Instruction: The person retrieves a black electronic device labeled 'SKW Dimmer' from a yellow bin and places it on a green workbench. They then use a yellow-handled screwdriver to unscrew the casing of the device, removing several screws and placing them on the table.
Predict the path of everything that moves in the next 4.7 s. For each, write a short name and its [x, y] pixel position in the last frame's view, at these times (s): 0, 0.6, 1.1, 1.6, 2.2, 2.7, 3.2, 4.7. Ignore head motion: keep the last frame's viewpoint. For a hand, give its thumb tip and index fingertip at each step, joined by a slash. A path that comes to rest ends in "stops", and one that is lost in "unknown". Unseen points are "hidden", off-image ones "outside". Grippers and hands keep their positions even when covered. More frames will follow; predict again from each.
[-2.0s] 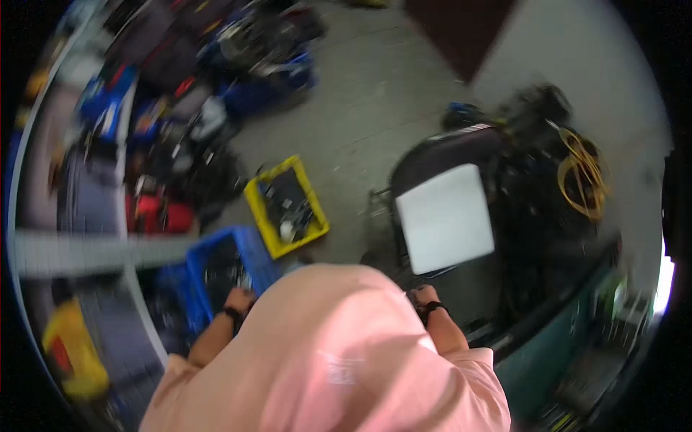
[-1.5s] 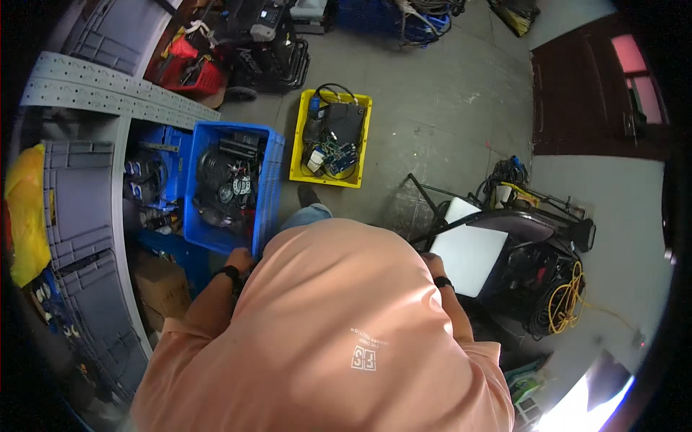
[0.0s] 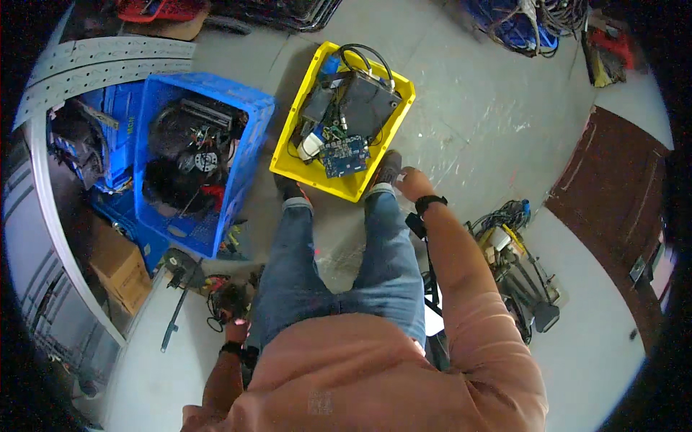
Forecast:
black dimmer box with cables and plugs: [365, 105] [365, 105] [365, 105] [362, 101] [352, 112] [366, 112] [402, 176] [504, 242]
left hand: [249, 323]/[247, 326] [269, 345]/[268, 347] [279, 351]/[279, 353] [284, 342]/[284, 344] [279, 349]/[280, 350] [277, 344]/[277, 347] [262, 311]/[261, 311] [383, 212]/[357, 217]
right hand: [395, 183]/[401, 173] [397, 108]/[403, 109] [369, 66]/[393, 58] [374, 68]/[387, 60] [356, 99]/[366, 98] [394, 122]/[396, 123] [491, 150]/[478, 170] [567, 252]/[547, 264]

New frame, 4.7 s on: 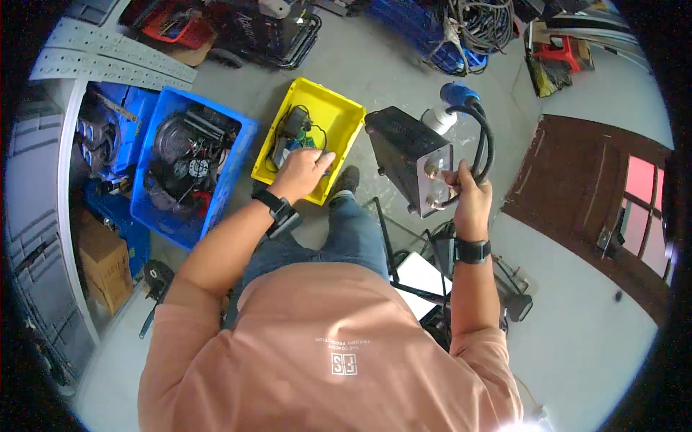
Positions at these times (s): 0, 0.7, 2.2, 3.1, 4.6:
black dimmer box with cables and plugs: [409, 159] [414, 182] outside outside outside
left hand: [331, 156]/[317, 167] [304, 173]/[301, 173] [199, 405]/[192, 389] outside outside
right hand: [464, 161]/[453, 176] [476, 181]/[464, 200] unknown

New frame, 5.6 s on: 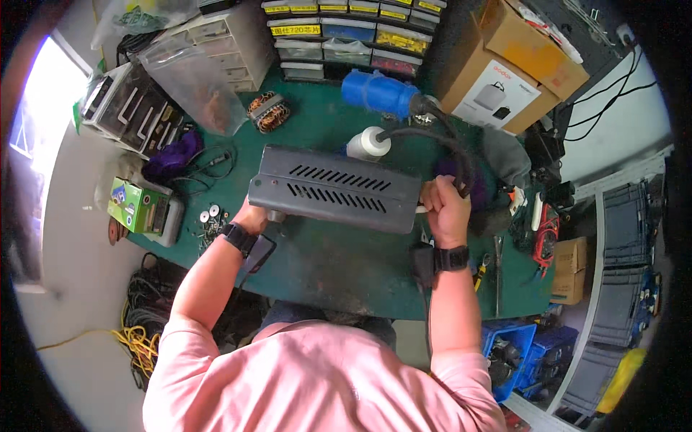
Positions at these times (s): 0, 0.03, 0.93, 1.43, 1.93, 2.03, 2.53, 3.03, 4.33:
black dimmer box with cables and plugs: [335, 190] [336, 191] [327, 190] [328, 217] [324, 246] [322, 246] [326, 248] [310, 244] [333, 293]
left hand: [277, 186]/[283, 179] [278, 185]/[284, 180] [258, 162]/[257, 153] [249, 182]/[255, 165] [241, 240]/[247, 209] [241, 247]/[247, 215] [257, 277]/[257, 240] [247, 262]/[243, 235] [260, 280]/[249, 258]
right hand: [439, 175]/[443, 198] [440, 176]/[443, 200] [425, 177]/[431, 195] [421, 209]/[423, 227] [423, 246]/[417, 243] [415, 250]/[410, 246] [397, 242]/[408, 235] [368, 237]/[396, 224] [395, 305]/[405, 290]

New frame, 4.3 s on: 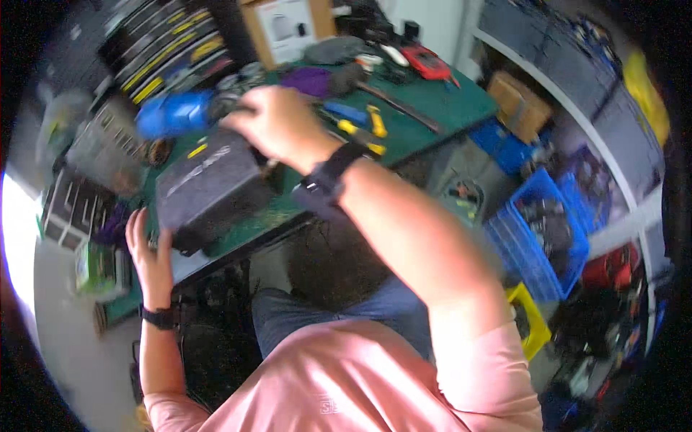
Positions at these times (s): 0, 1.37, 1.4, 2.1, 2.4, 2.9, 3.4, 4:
left hand: [162, 232]/[143, 210] [197, 236]/[169, 198] [198, 233]/[170, 196] [192, 217]/[173, 192] [185, 218]/[169, 191] [145, 196]/[143, 186] [152, 198]/[146, 191] [148, 203]/[142, 196]
right hand: [229, 124]/[241, 120] [221, 81]/[220, 73] [220, 79]/[221, 71] [345, 99]/[343, 88] [386, 147]/[390, 137] [409, 207]/[410, 202] [421, 223]/[421, 220] [423, 224]/[421, 219]

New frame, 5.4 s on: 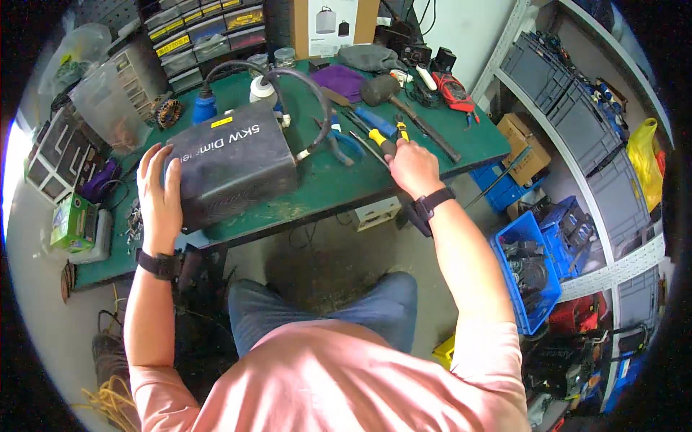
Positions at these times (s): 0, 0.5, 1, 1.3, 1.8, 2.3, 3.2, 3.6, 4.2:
yellow and gray handled screwdriver: [382, 140] [392, 211] [336, 262] [330, 262] [322, 260] [322, 257] [318, 251] [320, 246] [336, 200]
left hand: [173, 162]/[167, 147] [331, 267]/[333, 250] [329, 246]/[341, 252] [321, 243]/[337, 249] [313, 239]/[333, 244] [313, 239]/[332, 243] [189, 151]/[180, 135] [203, 192]/[197, 151] [225, 176]/[220, 137]
right hand: [392, 154]/[403, 150] [422, 237]/[416, 232] [354, 290]/[345, 269] [348, 289]/[337, 268] [334, 289]/[330, 266] [333, 287]/[330, 266] [333, 283]/[343, 257] [341, 273]/[341, 246] [372, 207]/[358, 217]

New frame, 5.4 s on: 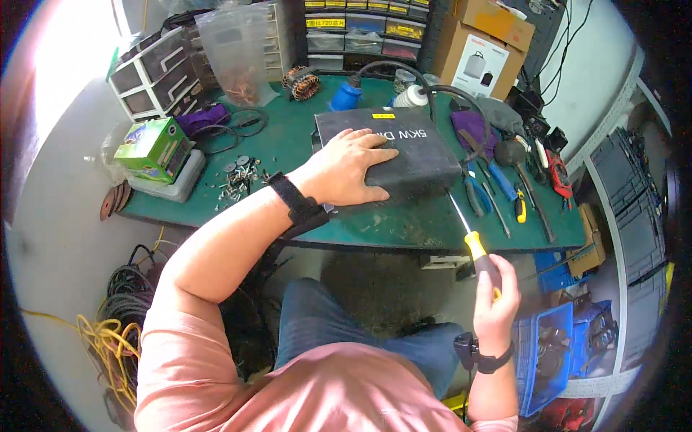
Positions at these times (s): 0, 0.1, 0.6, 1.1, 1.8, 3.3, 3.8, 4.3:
left hand: [381, 196]/[395, 151] [384, 196]/[396, 151] [383, 191]/[394, 148] [385, 171]/[391, 129] [392, 171]/[386, 132] [385, 163]/[383, 128] stops
right hand: [485, 274]/[495, 257] [479, 278]/[494, 257] [480, 276]/[509, 256] [486, 270]/[507, 258] [506, 264]/[520, 249] [482, 272]/[513, 256] [494, 270]/[517, 253] [482, 274]/[511, 256]

